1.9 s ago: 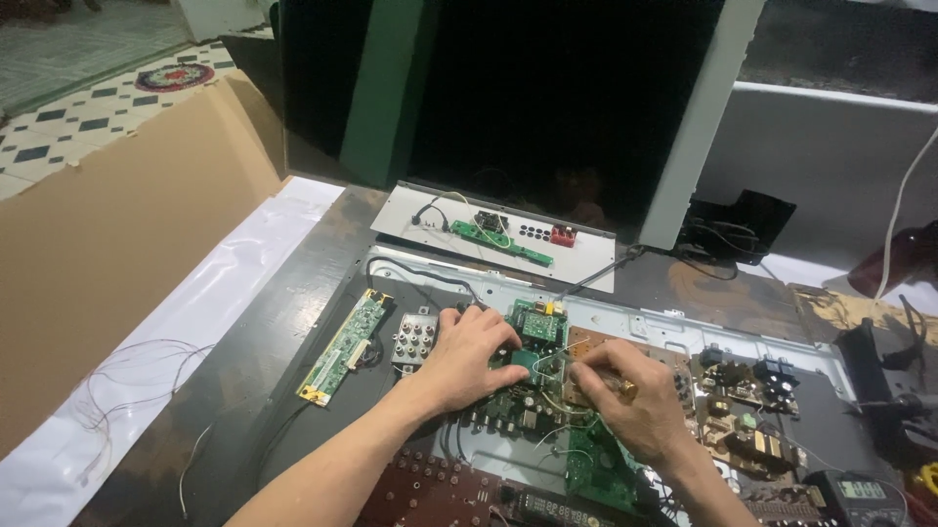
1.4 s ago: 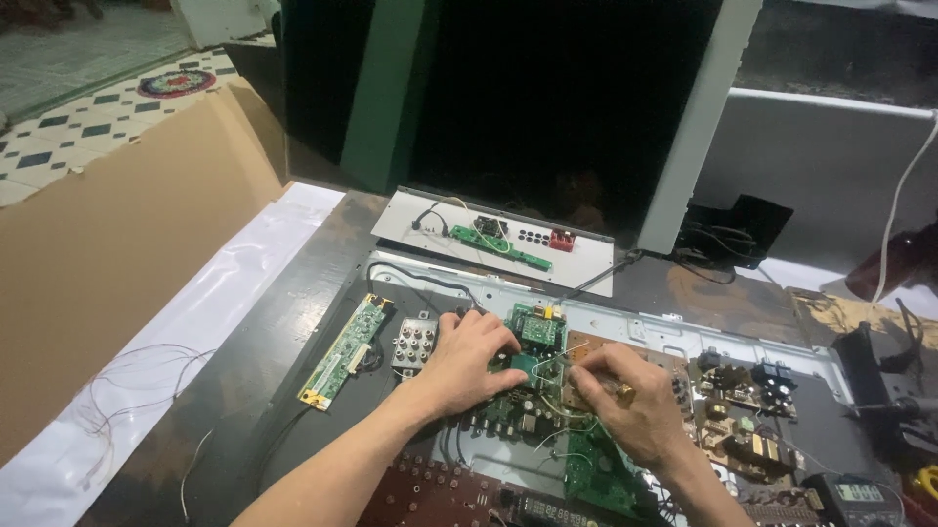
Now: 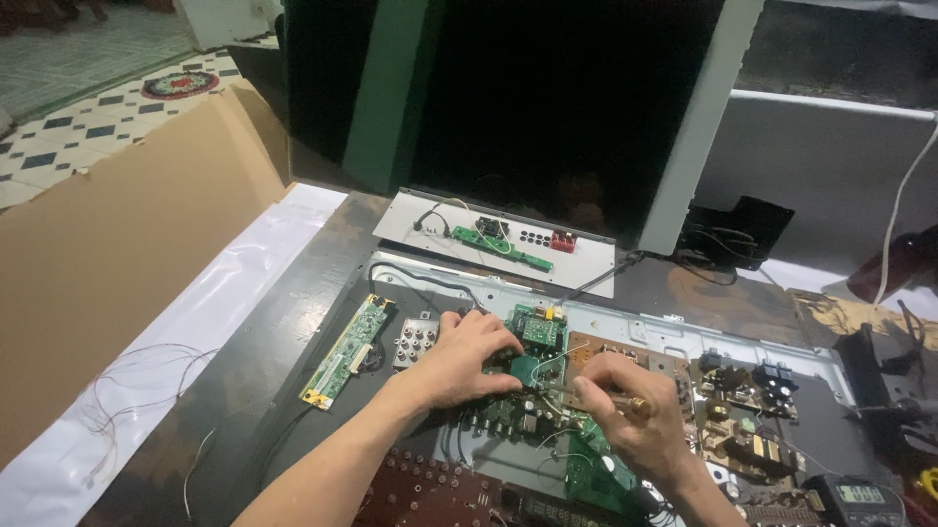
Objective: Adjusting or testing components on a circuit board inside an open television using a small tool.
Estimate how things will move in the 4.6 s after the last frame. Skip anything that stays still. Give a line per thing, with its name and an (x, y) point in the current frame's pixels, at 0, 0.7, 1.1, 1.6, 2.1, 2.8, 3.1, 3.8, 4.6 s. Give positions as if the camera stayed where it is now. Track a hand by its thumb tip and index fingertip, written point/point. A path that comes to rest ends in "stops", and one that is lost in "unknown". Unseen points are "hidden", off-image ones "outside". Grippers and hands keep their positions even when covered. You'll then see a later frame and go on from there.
small screwdriver with amber handle: (598, 397) (606, 399) (584, 412) (609, 396) (576, 398) (599, 395) (600, 393) (603, 388) (613, 384)
right hand: (580, 383)/(581, 402) (590, 379)/(587, 402) (555, 403)/(560, 421) (588, 381)/(584, 399) (557, 394)/(560, 392) (578, 398)/(578, 386) (579, 397)/(577, 380) (586, 394)/(582, 379) (599, 388)/(592, 379)

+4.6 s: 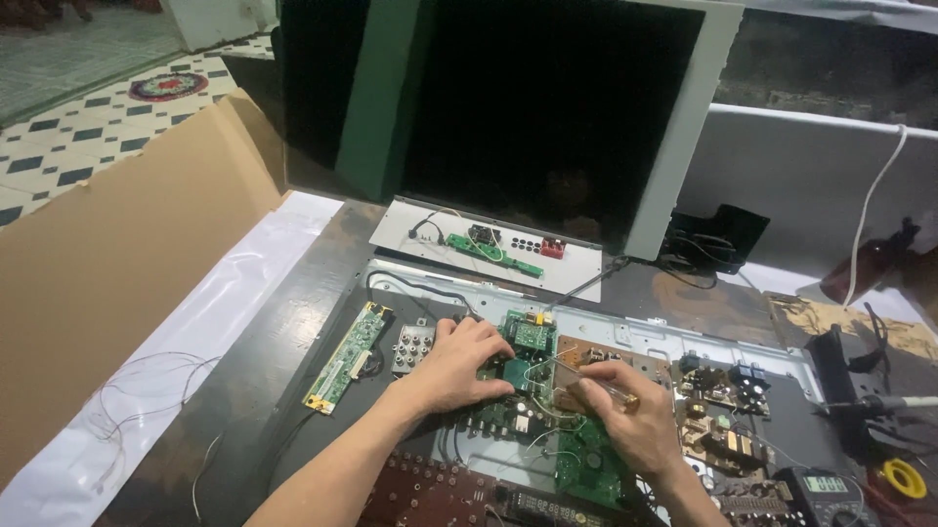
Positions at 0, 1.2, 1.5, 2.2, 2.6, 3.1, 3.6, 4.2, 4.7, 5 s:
small screwdriver with amber handle: (598, 385) (585, 399) stops
right hand: (585, 389)/(579, 381) (567, 399)/(562, 383) (567, 400)/(563, 391) (570, 398)/(568, 386) (571, 399)/(567, 389) (573, 398)/(569, 395) (579, 394)/(577, 388) (580, 393)/(577, 385) (581, 393)/(577, 387) (572, 400)/(569, 389)

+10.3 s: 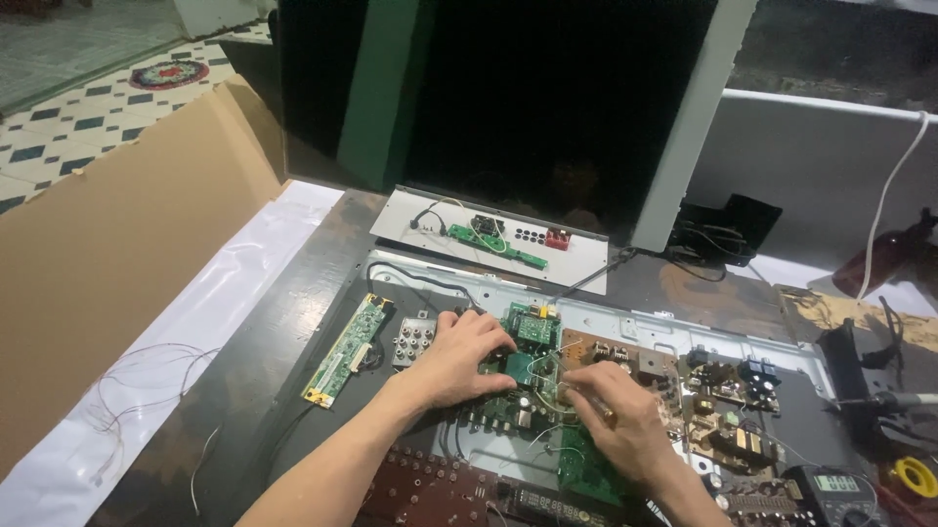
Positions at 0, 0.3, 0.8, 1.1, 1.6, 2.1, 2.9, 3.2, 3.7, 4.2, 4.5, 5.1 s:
small screwdriver with amber handle: (591, 398) (588, 407) (589, 401) (588, 400) (590, 401) (590, 392) (584, 401) (585, 397) (583, 400) (585, 398) (596, 391) (581, 420)
left hand: (516, 386)/(512, 353) (515, 385)/(513, 352) (515, 386)/(513, 353) (515, 385)/(512, 354) (516, 385)/(512, 353) (515, 385)/(512, 353) (516, 385)/(514, 352) (519, 387)/(516, 355) (517, 386)/(516, 354) (517, 386)/(515, 354) (518, 386)/(516, 352) (499, 350)/(499, 333)
right hand: (569, 397)/(563, 383) (570, 399)/(564, 388) (568, 399)/(564, 387) (568, 397)/(564, 383) (570, 398)/(563, 383) (572, 395)/(567, 379) (567, 399)/(561, 386) (566, 398)/(559, 384) (564, 398)/(560, 387) (564, 398)/(560, 387) (576, 392)/(571, 381) (568, 413)/(567, 421)

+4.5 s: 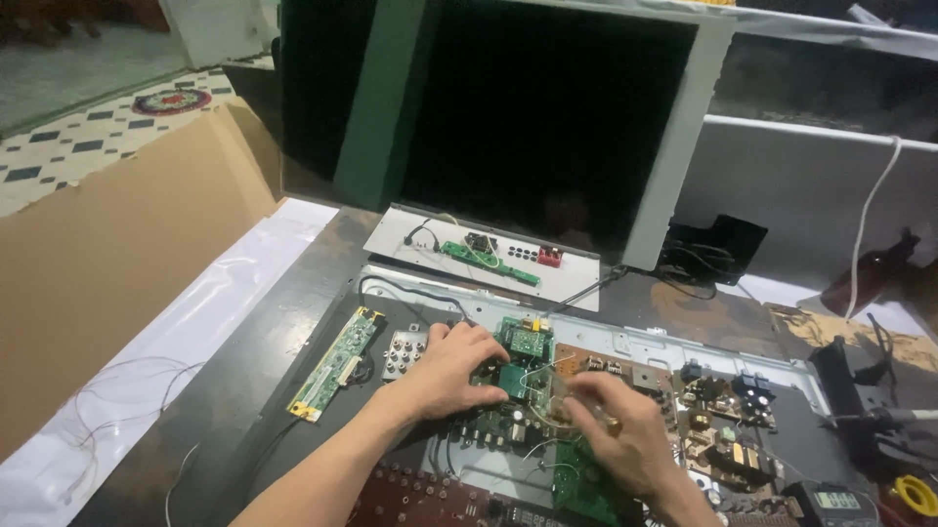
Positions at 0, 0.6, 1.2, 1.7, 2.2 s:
small screwdriver with amber handle: (589, 404) (574, 433) (560, 442) stops
left hand: (510, 399)/(508, 366) (490, 362)/(490, 345) (488, 412)/(474, 405) (487, 417)/(476, 410) (486, 418)/(476, 412)
right hand: (569, 406)/(563, 395) (560, 426)/(559, 434) (542, 436)/(542, 436) (536, 442)/(533, 438) (539, 441)/(535, 437)

